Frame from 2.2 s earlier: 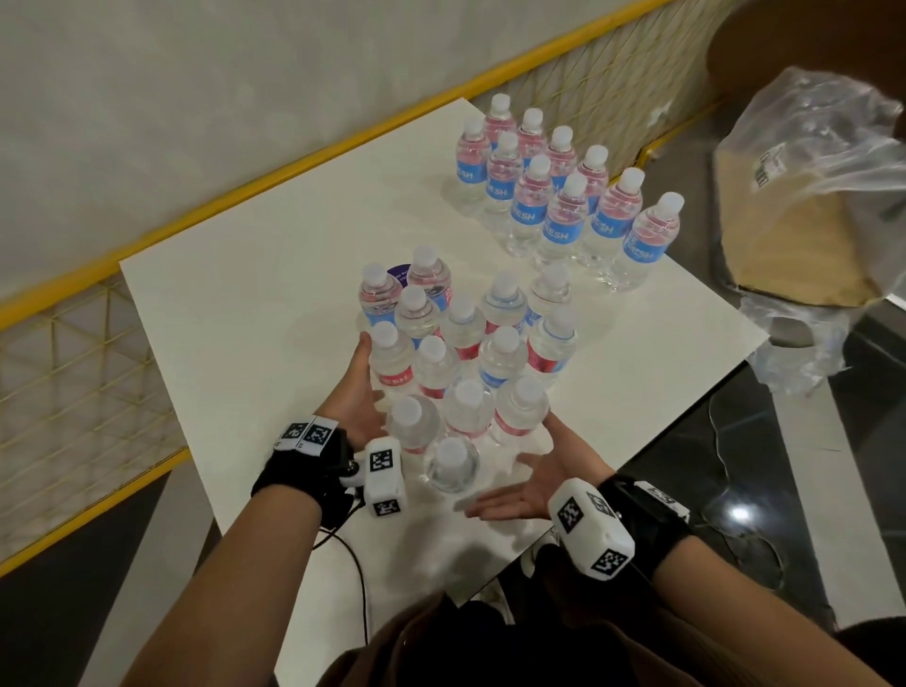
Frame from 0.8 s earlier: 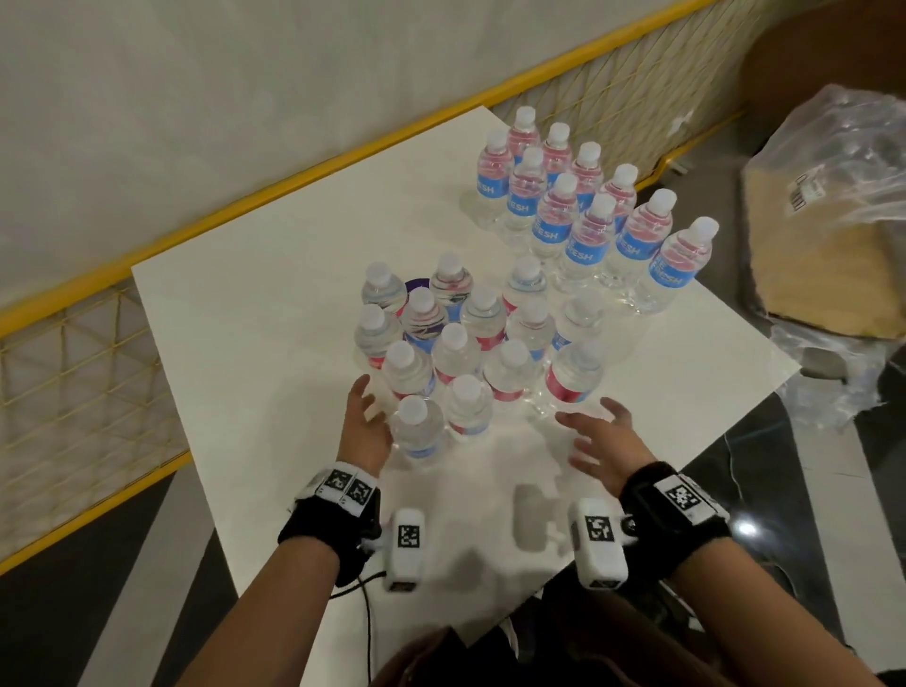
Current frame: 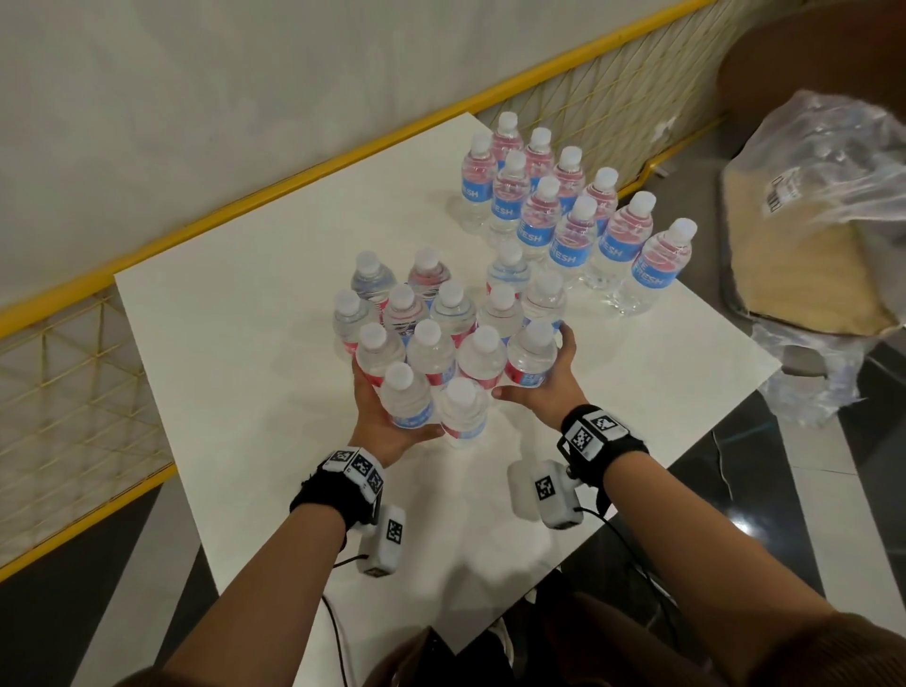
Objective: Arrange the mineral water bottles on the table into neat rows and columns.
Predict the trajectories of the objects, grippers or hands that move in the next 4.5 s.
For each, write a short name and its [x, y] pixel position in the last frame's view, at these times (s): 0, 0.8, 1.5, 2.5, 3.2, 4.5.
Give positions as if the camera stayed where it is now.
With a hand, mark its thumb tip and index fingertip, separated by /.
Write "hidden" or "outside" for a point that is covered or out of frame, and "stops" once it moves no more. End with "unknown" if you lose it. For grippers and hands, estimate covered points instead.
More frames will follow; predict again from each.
small water bottle: [531, 357] [545, 359] [629, 332] [646, 293] [653, 303] [656, 300]
small water bottle: [462, 411] [462, 411] [588, 370] [614, 280] [623, 279] [615, 293]
left hand: [449, 425]/[380, 353] [444, 425]/[430, 462] [576, 411]/[549, 371] [595, 331]/[565, 301] [606, 326]/[584, 274] [602, 339]/[577, 295]
right hand: [495, 394]/[558, 325] [518, 388]/[551, 351] [609, 371]/[640, 340] [632, 318]/[662, 298] [626, 329]/[664, 294] [649, 322]/[675, 293]

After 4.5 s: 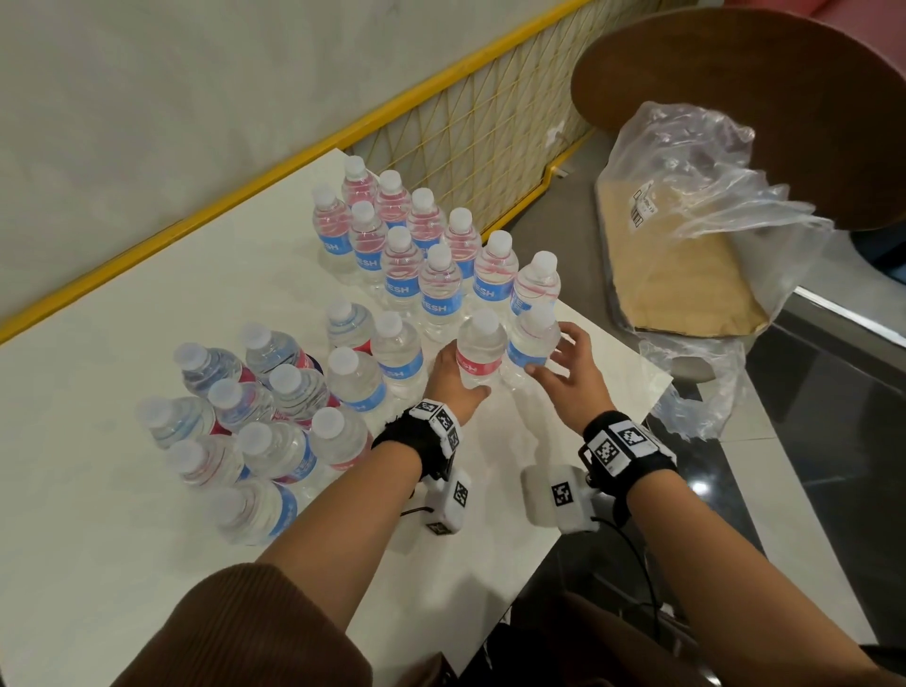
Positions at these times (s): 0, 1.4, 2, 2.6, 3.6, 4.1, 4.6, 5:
small water bottle: [398, 350] [398, 350] [398, 350] [398, 350] [398, 350] [398, 350] [398, 345] [394, 330]
small water bottle: [532, 341] [532, 347] [515, 349] [518, 340] stops
small water bottle: [481, 348] [477, 331] [474, 320] [473, 318] stops
left hand: [490, 387]/[460, 341] [490, 371]/[455, 338] [482, 363]/[454, 332] [480, 360]/[448, 337] [497, 388]/[448, 334] [389, 292]/[381, 267] [344, 318]/[347, 289] [344, 290]/[324, 293]
right hand: [529, 366]/[551, 330] [508, 369]/[545, 331] [501, 379]/[519, 335] [503, 370]/[532, 333] [512, 387]/[564, 315] [421, 406]/[442, 363] [393, 371]/[410, 337] [374, 377]/[410, 330]

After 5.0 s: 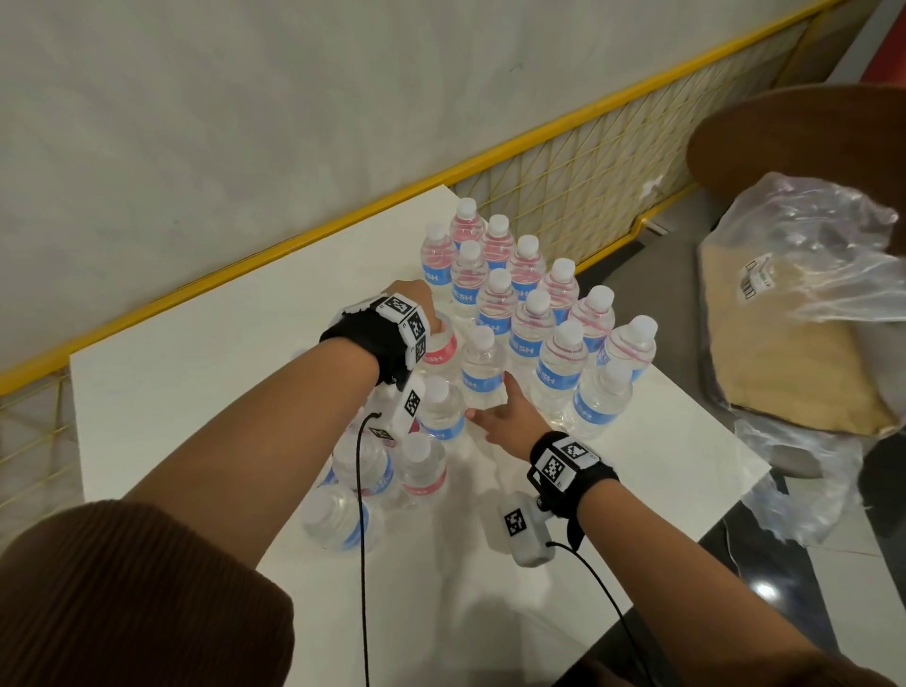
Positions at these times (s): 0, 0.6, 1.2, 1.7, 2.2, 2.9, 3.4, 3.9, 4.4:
small water bottle: [437, 344] [439, 341] [417, 316] [416, 305] [415, 289] [412, 284] [405, 279] stops
small water bottle: [481, 365] [480, 344] [457, 331] [450, 322] [449, 317] [435, 303] [432, 296] [432, 293] [429, 286]
left hand: [444, 322]/[425, 322] [437, 330]/[439, 290] [427, 288]/[398, 283] [423, 278]/[411, 260] [405, 250]/[407, 240] [408, 267]/[420, 242] [396, 261]/[407, 238] [397, 260]/[398, 223] [462, 382]/[459, 358]
right hand: [456, 408]/[493, 368] [463, 391]/[497, 350] [450, 368]/[474, 333] [443, 367]/[469, 332] [456, 342]/[469, 314] [433, 278]/[422, 270] [427, 278]/[421, 264] [445, 297]/[445, 274] [428, 435]/[434, 421]

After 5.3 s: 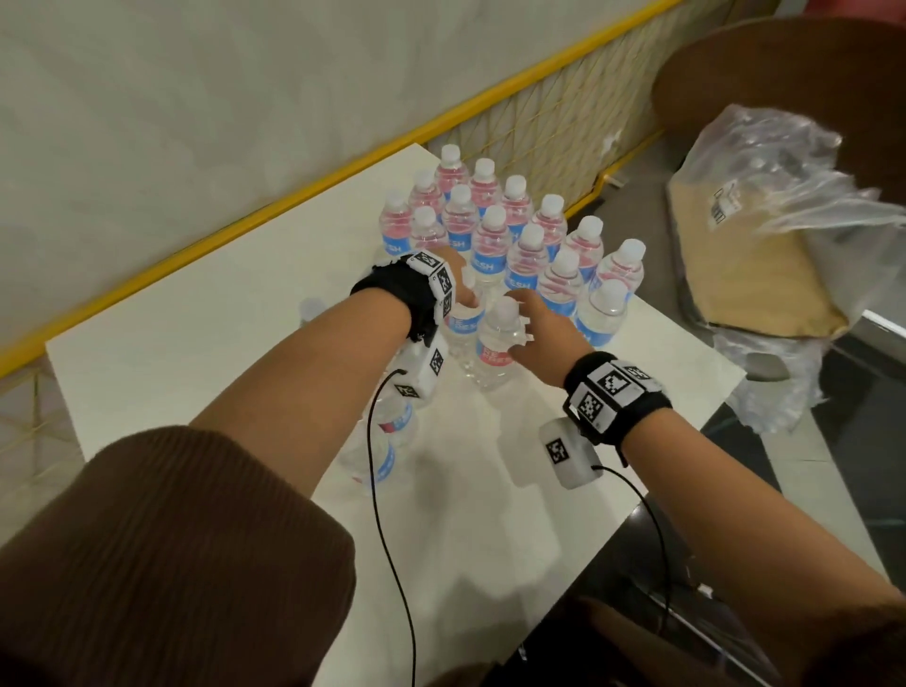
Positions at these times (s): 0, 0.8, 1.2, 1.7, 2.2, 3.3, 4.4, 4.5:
small water bottle: [463, 312] [456, 307] [454, 309] [455, 309] [454, 299] [457, 275] stops
small water bottle: [498, 340] [499, 311] [498, 307] [498, 305] [496, 308] [492, 294] stops
left hand: [464, 308]/[456, 295] [486, 269]/[465, 252] [485, 256]/[452, 262] [442, 305]/[466, 277] [467, 290]/[459, 266] [467, 251]/[468, 239] [461, 249]/[459, 241] [454, 252]/[452, 236]
right hand: [501, 350]/[508, 300] [482, 333]/[508, 293] [491, 331]/[516, 290] [497, 327]/[515, 284] [493, 331]/[516, 313] [484, 316]/[506, 308] stops

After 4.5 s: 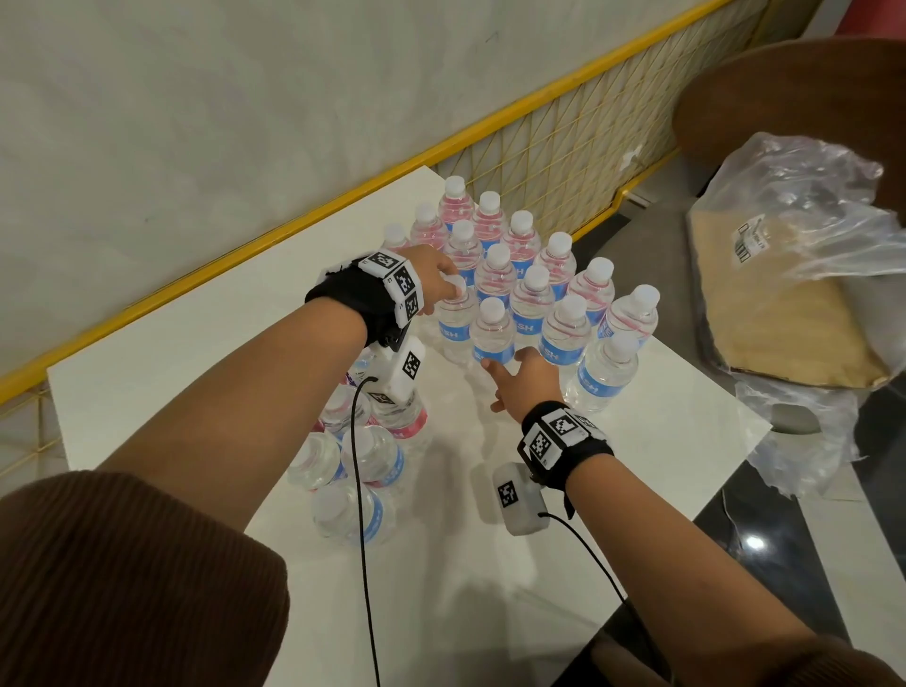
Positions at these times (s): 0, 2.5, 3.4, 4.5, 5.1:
small water bottle: [372, 456] [387, 481] [522, 405] [516, 391] [519, 377]
small water bottle: [348, 513] [361, 547] [577, 416] [567, 419] [564, 411]
left hand: [453, 294]/[452, 275] [394, 465]/[386, 449] [542, 432]/[517, 375] [535, 439]/[502, 390] [527, 416]/[501, 379]
right hand: [486, 358]/[509, 360] [353, 525]/[344, 556] [585, 457]/[586, 414] [541, 456]/[571, 417] [535, 442]/[573, 414]

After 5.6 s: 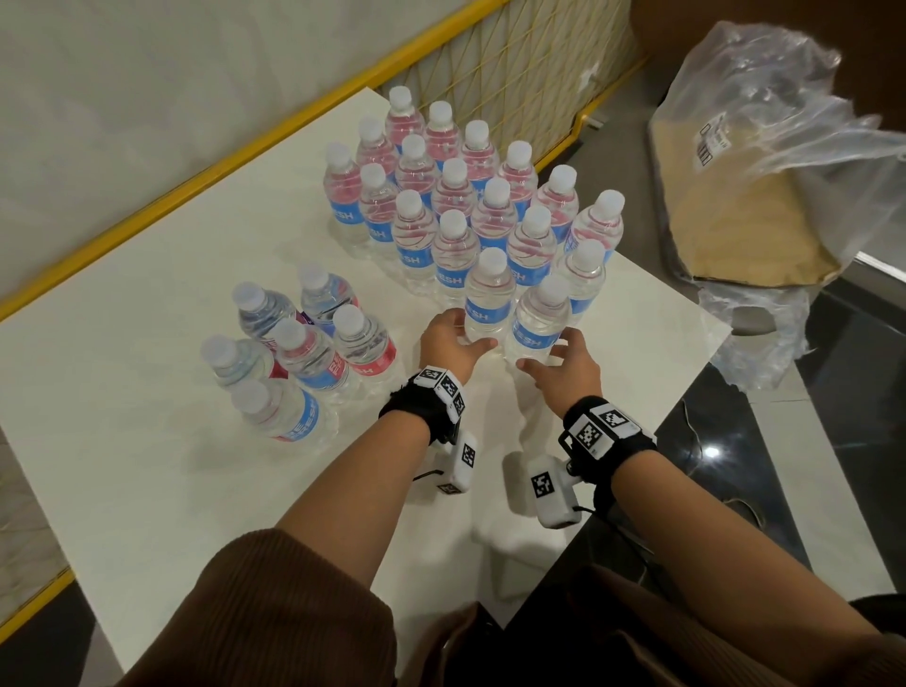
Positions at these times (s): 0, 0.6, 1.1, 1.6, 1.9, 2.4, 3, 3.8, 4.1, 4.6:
small water bottle: [328, 297] [328, 297] [328, 297] [328, 297] [329, 298] [354, 241] [319, 259] [353, 285] [384, 334] [392, 373]
small water bottle: [365, 343] [365, 343] [364, 344] [453, 368] [476, 374] [498, 371] [496, 373] [497, 372] [478, 367] [442, 340]
left hand: [495, 339]/[464, 316] [448, 367]/[436, 360] [378, 393]/[366, 390] [391, 356]/[362, 356] [391, 325]/[318, 332] [369, 280]/[340, 280] [351, 284]/[321, 266] [406, 319]/[368, 310] [434, 360]/[378, 326] [408, 361]/[400, 320]
right hand: [515, 358]/[548, 334] [465, 403]/[486, 391] [351, 370]/[365, 319] [434, 386]/[454, 333] [458, 393]/[478, 338] [480, 392]/[498, 339] [483, 395]/[500, 339] [474, 398]/[495, 330] [460, 384]/[472, 324] [427, 353]/[435, 303]

